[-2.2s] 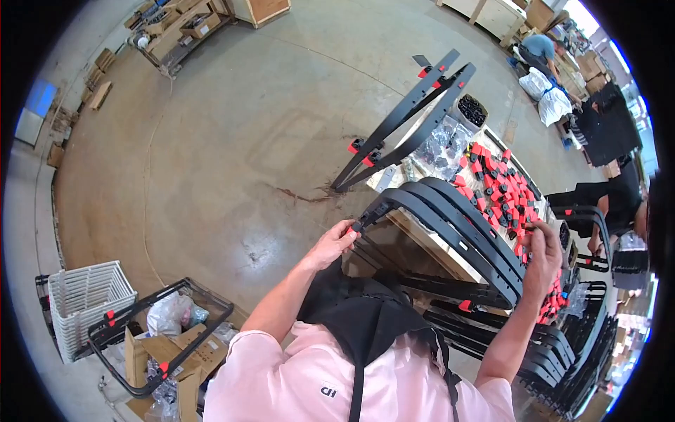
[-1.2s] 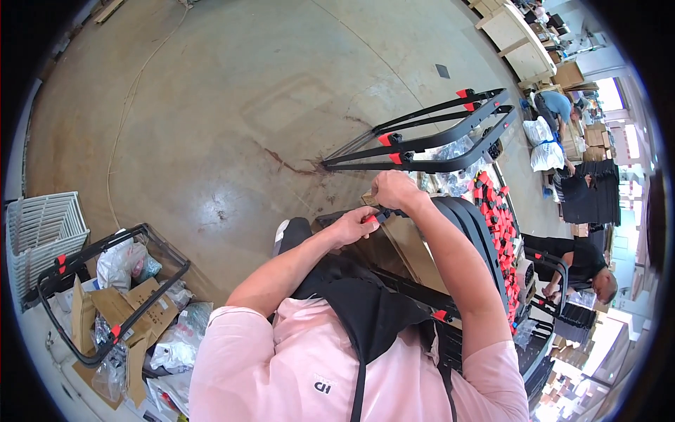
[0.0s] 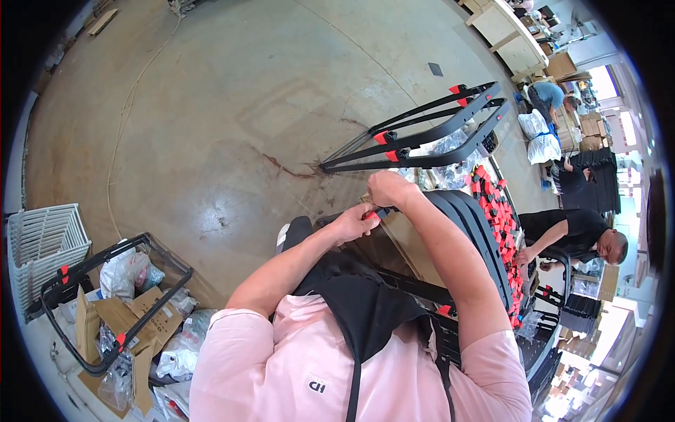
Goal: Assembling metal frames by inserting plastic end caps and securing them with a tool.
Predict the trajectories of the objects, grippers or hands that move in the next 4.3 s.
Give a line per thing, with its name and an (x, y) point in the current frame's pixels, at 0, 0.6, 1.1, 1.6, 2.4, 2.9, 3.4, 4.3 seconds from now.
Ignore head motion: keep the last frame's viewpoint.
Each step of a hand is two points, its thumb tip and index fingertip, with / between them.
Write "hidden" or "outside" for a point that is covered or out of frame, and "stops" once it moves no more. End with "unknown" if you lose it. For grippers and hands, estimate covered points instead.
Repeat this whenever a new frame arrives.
black metal frame with red latches: (448, 216) (450, 224) (450, 228) (453, 232) (454, 242) (451, 245) (454, 244) (447, 248)
left hand: (379, 221)/(379, 216) (375, 221)/(376, 217) (376, 222)/(377, 216) (375, 225)/(370, 213) (373, 224)/(374, 202) (371, 220)/(369, 202) stops
right hand: (374, 199)/(376, 196) (375, 204)/(378, 199) (375, 203)/(378, 194) (378, 202)/(376, 194) (392, 269)/(390, 266) (430, 228)/(437, 224) (434, 221)/(439, 208) (376, 219)/(375, 213)

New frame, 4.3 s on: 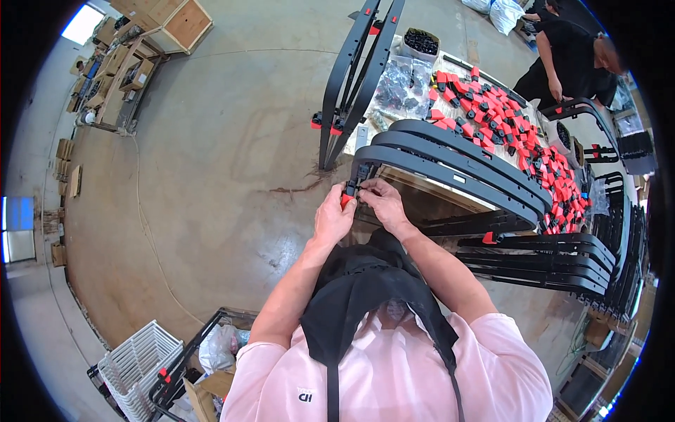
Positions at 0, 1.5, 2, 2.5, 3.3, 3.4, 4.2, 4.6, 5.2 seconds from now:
black metal frame with red latches: (448, 177) (449, 176) (449, 176) (448, 178) (425, 181) (427, 181) (448, 195) stops
left hand: (353, 202)/(345, 185) (351, 202)/(345, 186) (351, 202)/(345, 186) (353, 200)/(347, 184) (338, 199)/(322, 177) (336, 195)/(320, 174) (409, 142)/(399, 120) stops
right hand: (361, 194)/(359, 189) (360, 184)/(361, 193) (359, 186)/(360, 195) (359, 185)/(359, 196) (364, 199)/(364, 209) (370, 204)/(371, 213) (411, 89)/(408, 88) (400, 109)/(399, 105) (448, 89)/(449, 80)

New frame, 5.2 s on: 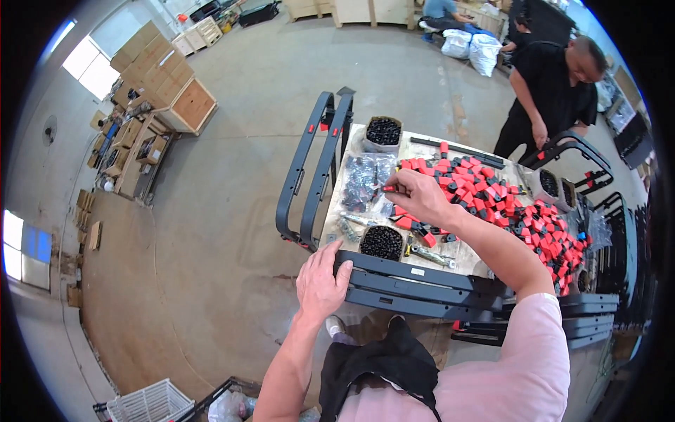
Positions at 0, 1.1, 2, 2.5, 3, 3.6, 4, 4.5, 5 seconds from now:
black metal frame with red latches: (392, 302) (391, 296) (391, 296) (383, 302) (381, 309) (383, 320) (382, 329) (380, 333) (379, 336)
red and black plastic end cap: (316, 298) (316, 298) (316, 298) (316, 298) (315, 303) (314, 310) (313, 313) stops
small red and black button insert: (389, 189) (384, 326) (393, 326) (391, 294) (388, 306) (387, 316) (384, 324) (382, 327) (380, 331)
left hand: (349, 264)/(338, 242) (386, 330)/(391, 318) (376, 332)/(376, 313) (363, 310)/(372, 291) (365, 314)/(370, 296) (381, 316)/(370, 311) (378, 325)/(364, 327) (378, 329)/(364, 331) (376, 334)/(359, 336)
right hand: (390, 197)/(390, 186) (388, 340)/(391, 330) (397, 335)/(402, 325) (396, 304)/(403, 296) (396, 315)/(398, 306) (392, 326)/(396, 313) (383, 324)/(397, 327) (381, 327)/(401, 333) (381, 332)/(401, 334)

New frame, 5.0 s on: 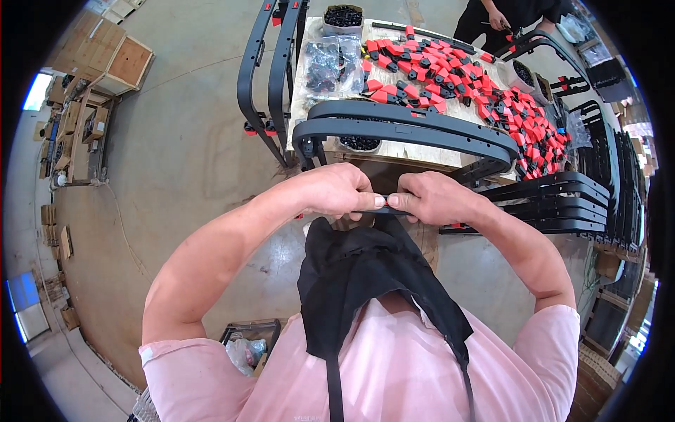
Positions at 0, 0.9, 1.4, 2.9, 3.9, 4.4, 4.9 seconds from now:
black metal frame with red latches: (385, 210) (387, 204) (383, 207) (260, 203) (195, 39) (273, 33) (282, 32)
red and black plastic end cap: (296, 213) (296, 214) hidden hidden (182, 130) (277, 155) (278, 151)
small red and black button insert: (386, 202) (387, 201) hidden (232, 192) (202, 17) (270, 18) (278, 15)
left hand: (383, 204)/(361, 213) (380, 199)/(361, 209) (376, 200)/(361, 202) (193, 188)/(203, 184) (218, 125)/(229, 138) (276, 146)/(273, 148) (279, 145)/(273, 147)
right hand: (388, 201)/(408, 205) (395, 195)/(401, 205) (387, 201)/(404, 210) (367, 222)/(381, 228) (210, 69)/(207, 90) (244, 74)/(236, 92) (253, 73)/(244, 90)

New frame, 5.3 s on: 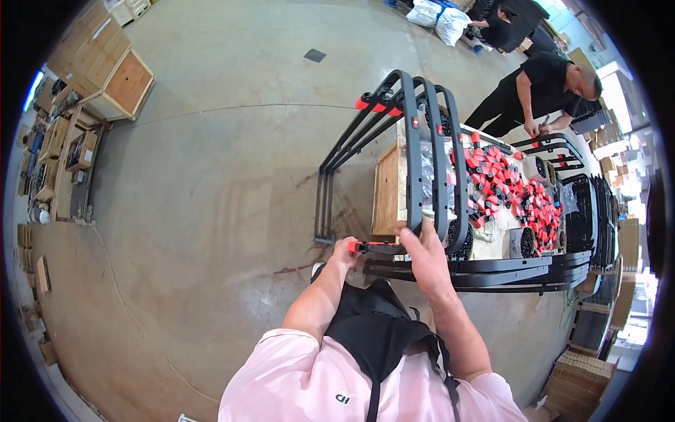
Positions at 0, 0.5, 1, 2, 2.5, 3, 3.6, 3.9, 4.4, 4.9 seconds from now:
black metal frame with red latches: (412, 148) (408, 158) (377, 157) stops
small red and black button insert: (415, 122) (409, 124) (382, 120) (426, 125) stops
plain black metal frame: (480, 281) (480, 281) (480, 281) (468, 272) (465, 284) (465, 292) (464, 309) (478, 316) (475, 332) (474, 322)
tape-wrapped ratchet wrench: hidden hidden hidden hidden hidden hidden (496, 241) (496, 241) (496, 241) (504, 252)
left hand: (356, 238)/(354, 241) (354, 237)/(352, 240) (341, 234)/(348, 239) (490, 295)/(502, 278) (489, 307)/(502, 292) (490, 311)/(503, 298) (492, 321)/(501, 307) (499, 324)/(499, 314) (499, 331)/(494, 327) (500, 324)/(495, 318)
right hand: (411, 229)/(411, 218) (430, 278)/(435, 251) (442, 305)/(442, 287) (513, 293)/(518, 279) (510, 303)/(515, 294) (507, 310)/(510, 300) (506, 319)/(512, 309) (522, 294)/(519, 288) (481, 247)/(481, 239) (497, 261)/(497, 259)

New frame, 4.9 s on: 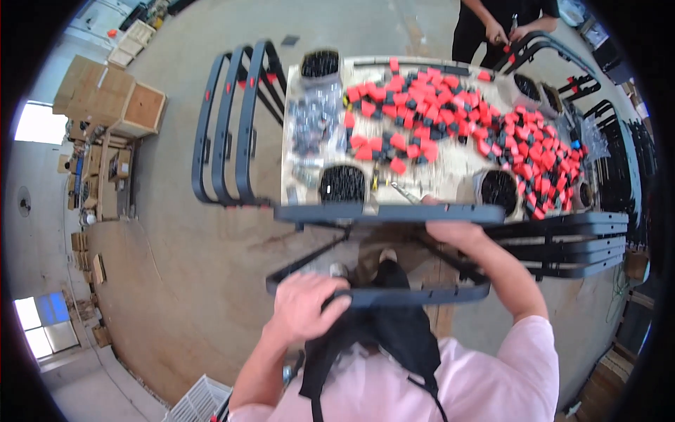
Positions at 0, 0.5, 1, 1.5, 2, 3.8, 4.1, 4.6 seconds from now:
plain black metal frame: (380, 298) (356, 284) (346, 284) (343, 285) (346, 284) (354, 273) stops
tape-wrapped ratchet wrench: (413, 197) (463, 351) (313, 332) (265, 339) (284, 321) (272, 342) (262, 345) (283, 322)
left hand: (346, 302)/(342, 290) (336, 289)/(331, 271) (338, 284)/(329, 267) (348, 288)/(345, 258) (349, 282)/(338, 262) (339, 269)/(322, 261) (339, 269)/(322, 260) (339, 266)/(326, 255)
right hand: (424, 214)/(430, 211) (485, 340)/(496, 282) (433, 306)/(431, 301) (352, 307)/(354, 279) (389, 278)/(378, 299) (389, 322)/(383, 330) (384, 337)/(382, 339) (383, 285)/(379, 302)

